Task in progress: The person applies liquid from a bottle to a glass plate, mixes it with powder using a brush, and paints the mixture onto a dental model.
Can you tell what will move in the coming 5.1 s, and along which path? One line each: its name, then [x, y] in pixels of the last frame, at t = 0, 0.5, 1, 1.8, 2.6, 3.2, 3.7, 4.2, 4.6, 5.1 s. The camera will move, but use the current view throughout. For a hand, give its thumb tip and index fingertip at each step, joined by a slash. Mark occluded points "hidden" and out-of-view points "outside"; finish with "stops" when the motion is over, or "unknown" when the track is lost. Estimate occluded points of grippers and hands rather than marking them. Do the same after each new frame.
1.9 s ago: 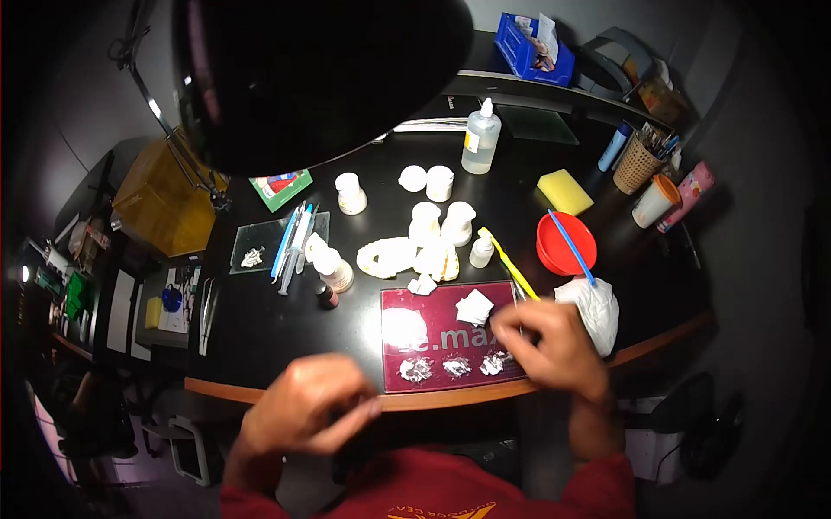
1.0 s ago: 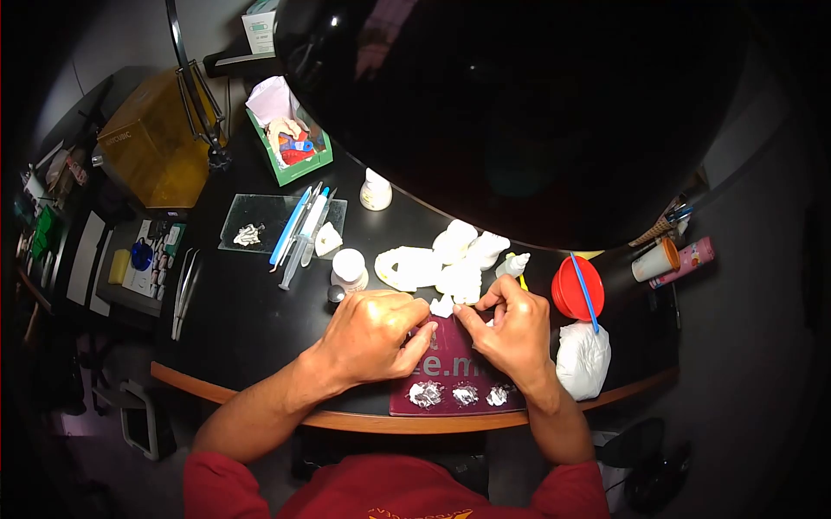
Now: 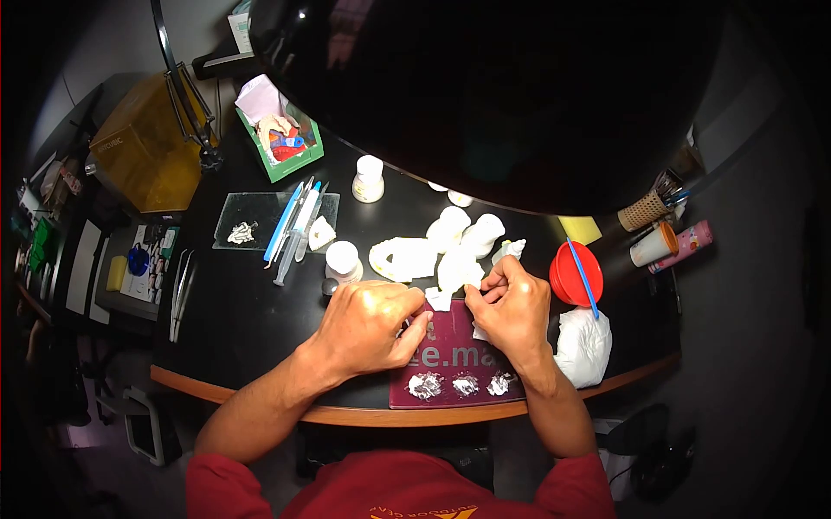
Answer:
small white dental arch model: [464, 276] [461, 286] [458, 314] [447, 303] [438, 296] [447, 298] [448, 298] [452, 296] [440, 292] [441, 305]
brush with orange-brown handle: hidden hidden hidden [537, 329] [604, 372] [602, 357] [525, 289] [519, 299] [520, 308] [530, 311]
left hand: [427, 315]/[408, 317] [438, 307]/[435, 281] [438, 308]/[448, 308] [431, 304]/[431, 302] [423, 292]/[416, 295] [431, 302]/[422, 296] [429, 294]/[423, 293] [428, 295]/[431, 283] [428, 301]/[434, 262] [434, 305]/[440, 285]
right hand: [470, 287]/[490, 286] [478, 298]/[496, 295] [476, 320]/[490, 307] [543, 348]/[551, 346] [610, 387]/[618, 386] [600, 384]/[600, 371] [503, 293]/[501, 264] [469, 312]/[497, 280] [501, 303]/[501, 285] [529, 304]/[512, 298]

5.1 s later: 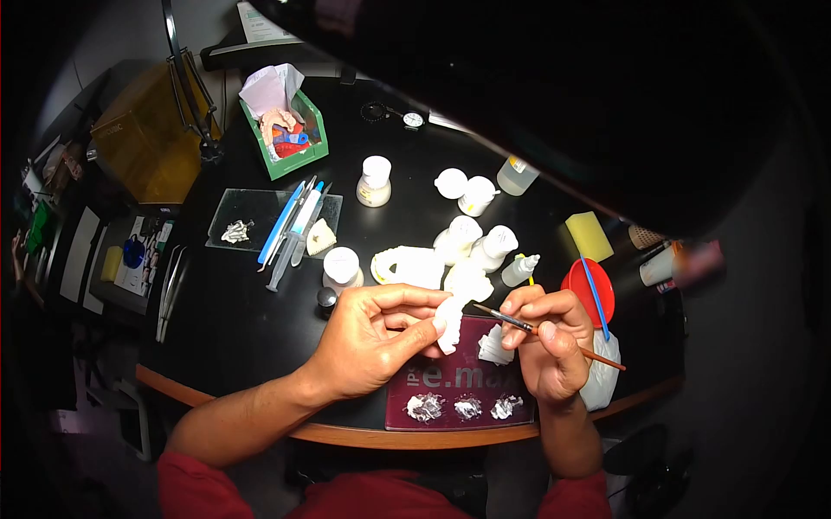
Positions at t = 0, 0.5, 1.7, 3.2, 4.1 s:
brush with orange-brown handle: [545, 335] [537, 378] [533, 384] [530, 390] [526, 394]
right hand: [545, 327]/[527, 320] [497, 364]/[508, 359] [490, 365]/[504, 364] [487, 370]/[497, 370] [481, 373]/[496, 373]

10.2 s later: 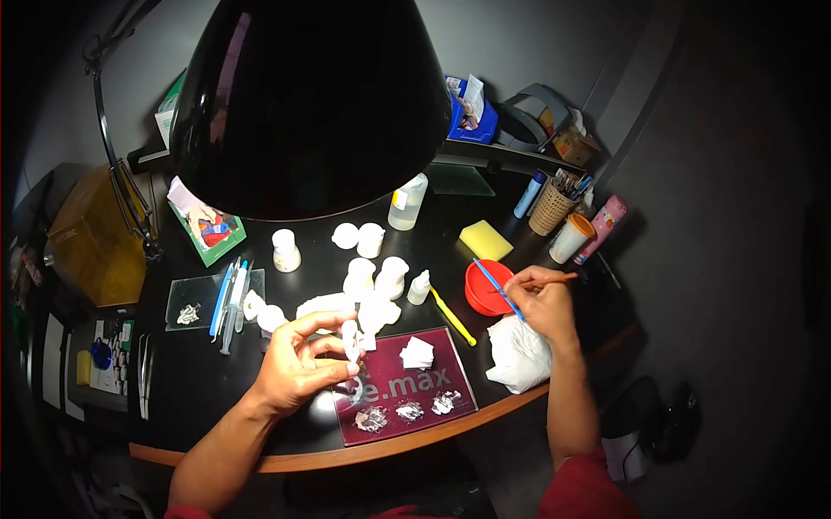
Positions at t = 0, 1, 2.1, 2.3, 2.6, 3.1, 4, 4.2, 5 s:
small white dental arch model: [351, 343] [356, 350] [355, 358] [356, 362] [359, 363] [358, 361] [360, 365] stops
brush with orange-brown handle: [540, 282] [527, 335] [429, 371] [436, 361] [440, 362] [433, 363] [445, 353] stops
left hand: [354, 373]/[354, 317] [365, 375]/[361, 328] [357, 380]/[362, 332] [359, 385]/[368, 334] [359, 386]/[369, 337] [360, 385]/[368, 333] [359, 388]/[373, 339] stops
right hand: [509, 282]/[509, 286] [505, 337]/[496, 326] [396, 366]/[395, 359] [399, 357]/[399, 351] [404, 356]/[403, 351] [397, 370]/[402, 364] [408, 353]/[410, 351] [408, 355]/[412, 352] [405, 360]/[411, 356]

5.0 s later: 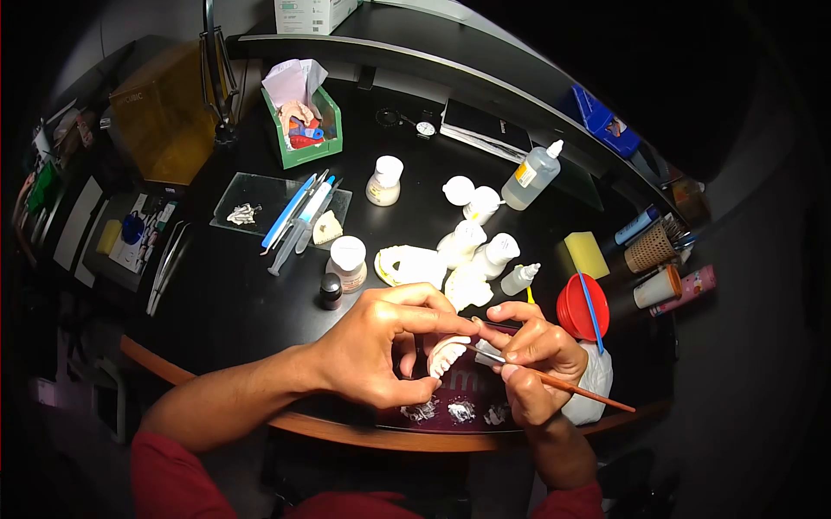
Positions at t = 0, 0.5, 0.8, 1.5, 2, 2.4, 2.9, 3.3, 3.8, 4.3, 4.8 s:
small white dental arch model: [445, 354] [445, 355] [445, 354] [447, 354] [463, 309] [466, 301] [470, 294] [573, 259] [581, 259] [578, 260] [565, 258]
brush with orange-brown handle: [548, 379] [546, 383] [546, 385] [548, 384] [534, 358] [535, 355] [535, 359] [613, 332] [609, 330] stops
small white powder jar: [461, 243] [461, 243] [461, 243] [461, 243] [461, 243] [461, 243] [461, 243] [461, 243] [463, 240] [465, 237] [183, 140]
left hand: [430, 381]/[473, 330] [432, 382]/[474, 328] [431, 382]/[472, 329] [431, 381]/[474, 329] [456, 339]/[460, 271] [461, 335]/[457, 267] [449, 333]/[455, 272] [467, 265]/[476, 228] [497, 265]/[517, 226] [458, 252]/[474, 219] [179, 151]/[181, 116]
right hand: [501, 364]/[511, 362] [499, 366]/[511, 366] [499, 369]/[510, 367] [506, 367]/[515, 364] [488, 334]/[479, 325] [474, 334]/[478, 321] [487, 318]/[486, 307] [591, 278]/[581, 271] [597, 276]/[591, 270] [593, 276]/[589, 270] [586, 281]/[579, 271]

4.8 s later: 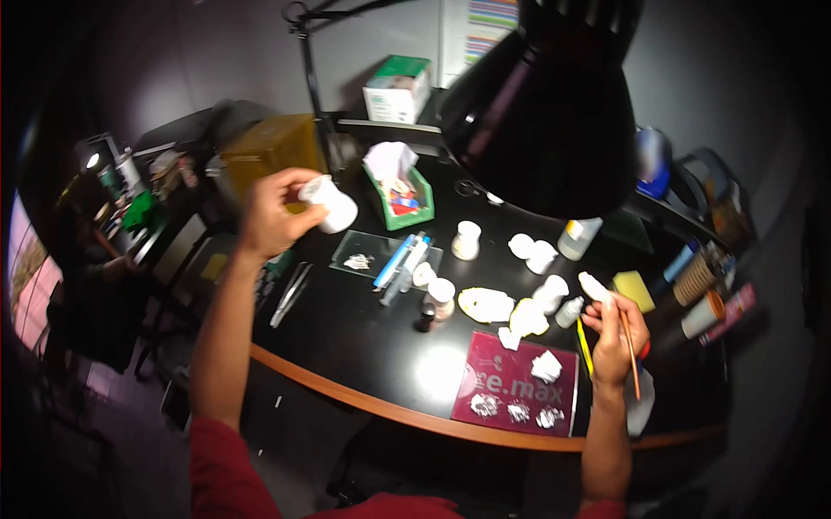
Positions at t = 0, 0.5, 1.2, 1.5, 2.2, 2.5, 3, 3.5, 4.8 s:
small white dental arch model: [595, 288] [616, 285] [637, 288] [583, 290] [551, 311] [547, 317] [549, 333] [546, 342] [540, 324]
brush with orange-brown handle: [630, 344] [645, 337] [655, 346] [615, 343] [600, 348] [600, 345] [596, 348] [595, 352] [583, 374]
small white powder jar: [330, 205] [151, 262] hidden hidden hidden hidden hidden hidden hidden
left hand: [330, 212]/[328, 190] [159, 265]/[150, 254] [135, 254]/[135, 250] [171, 223]/[169, 209] [547, 317]/[547, 291] [527, 312]/[543, 314] [533, 344]/[547, 306] [535, 360]/[553, 316] [530, 345]/[545, 304]
right hand: [611, 304]/[606, 297] [631, 302]/[627, 293] [642, 304]/[643, 297] [597, 300]/[592, 297] [569, 315]/[562, 317] [569, 315]/[562, 315] [562, 323]/[558, 318] [557, 326]/[560, 319] [559, 355]/[563, 347]

